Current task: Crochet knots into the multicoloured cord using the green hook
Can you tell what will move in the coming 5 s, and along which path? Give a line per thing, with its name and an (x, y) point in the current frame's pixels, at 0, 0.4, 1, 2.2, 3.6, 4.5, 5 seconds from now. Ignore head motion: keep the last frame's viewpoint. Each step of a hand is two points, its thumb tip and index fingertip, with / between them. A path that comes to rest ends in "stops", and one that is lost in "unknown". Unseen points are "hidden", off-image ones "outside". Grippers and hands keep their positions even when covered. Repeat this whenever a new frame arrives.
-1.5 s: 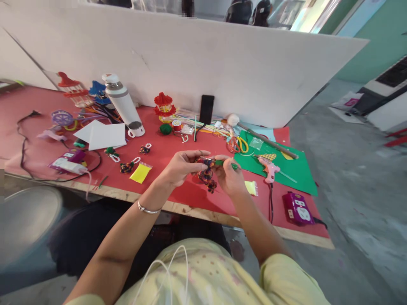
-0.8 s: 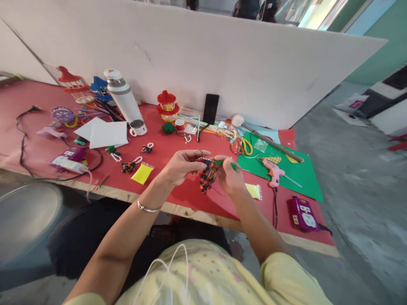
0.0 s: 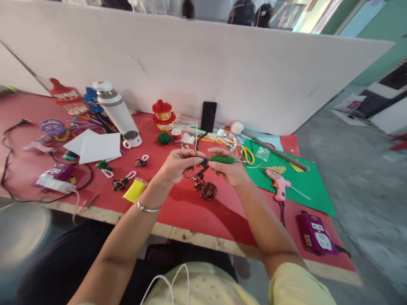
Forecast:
green crochet hook: (222, 159) (226, 156) (235, 162) (239, 174) (237, 170) (238, 192) (253, 184)
multicoloured knotted cord: (202, 180) (205, 175) (205, 175) (199, 181) (201, 182) (190, 195) (194, 197)
left hand: (204, 160)/(203, 157) (207, 157)/(207, 154) (208, 160)/(207, 147) (201, 163)/(202, 153) (206, 162)/(204, 150) (194, 168)/(195, 158) (200, 178)/(203, 168)
right hand: (209, 164)/(208, 152) (214, 162)/(213, 153) (215, 158)/(213, 157) (216, 170)/(213, 164) (214, 164)/(211, 159) (212, 182)/(210, 177) (226, 184)/(219, 179)

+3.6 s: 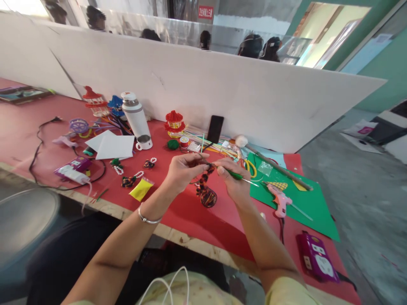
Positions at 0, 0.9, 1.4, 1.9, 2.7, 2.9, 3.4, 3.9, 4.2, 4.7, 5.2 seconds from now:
green crochet hook: (237, 176) (235, 193) (248, 187) (228, 196) (245, 178) (236, 188) (240, 193) (233, 185) (228, 196) (244, 197) (253, 193)
multicoloured knotted cord: (204, 184) (193, 192) (196, 195) (205, 194) (201, 195) (203, 191) (202, 197) (206, 196) (203, 196) (197, 198) (196, 202)
left hand: (210, 167)/(209, 157) (200, 169)/(201, 162) (204, 178)/(207, 171) (212, 173)/(208, 158) (208, 176)/(208, 169) (210, 173)/(207, 164) (206, 180)/(207, 172) (209, 180)/(211, 169) (214, 177)/(210, 163) (207, 181)/(207, 164) (207, 188)/(210, 175)
right hand: (217, 169)/(214, 165) (214, 184)/(212, 177) (225, 186)/(220, 181) (212, 182)/(212, 175) (225, 178)/(220, 180) (218, 181)/(212, 178) (220, 188)/(216, 184) (224, 179)/(218, 176) (213, 183)/(211, 177) (222, 192)/(218, 182) (232, 193)/(223, 188)

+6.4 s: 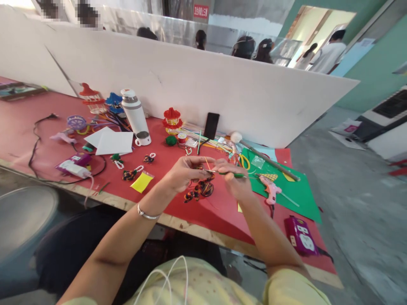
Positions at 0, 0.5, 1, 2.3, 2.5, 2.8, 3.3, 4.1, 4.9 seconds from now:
green crochet hook: (235, 175) (232, 171) (239, 168) (228, 174) (229, 180) (226, 185) (242, 180) (233, 181) (247, 179)
left hand: (211, 175)/(213, 160) (213, 173)/(213, 153) (207, 169)/(207, 156) (210, 173)/(209, 161) (209, 168)/(206, 156) (206, 168)/(206, 158) (202, 173)/(205, 165) (205, 169)/(206, 156) (205, 176)/(209, 165)
right hand: (225, 175)/(218, 171) (223, 170)/(218, 164) (224, 171)/(217, 170) (218, 173)/(211, 170) (213, 174)/(210, 168) (211, 181)/(210, 171) (224, 183)/(217, 176) (215, 177)/(212, 169) (229, 177)/(226, 169)

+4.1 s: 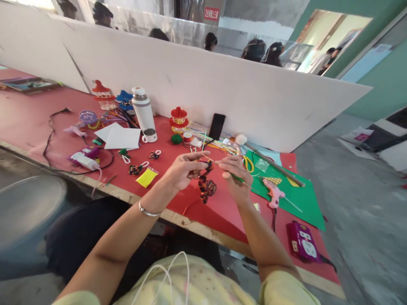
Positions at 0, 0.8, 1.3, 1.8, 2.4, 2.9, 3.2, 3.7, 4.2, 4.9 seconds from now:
green crochet hook: (237, 179) (250, 178) (247, 180) (242, 180) stops
left hand: (210, 166)/(211, 154) (210, 173)/(213, 163) (210, 168)/(210, 162) (208, 165)/(206, 161) stops
right hand: (219, 175)/(217, 166) (233, 175)/(231, 167) (228, 171)/(223, 169) (224, 171)/(220, 169) stops

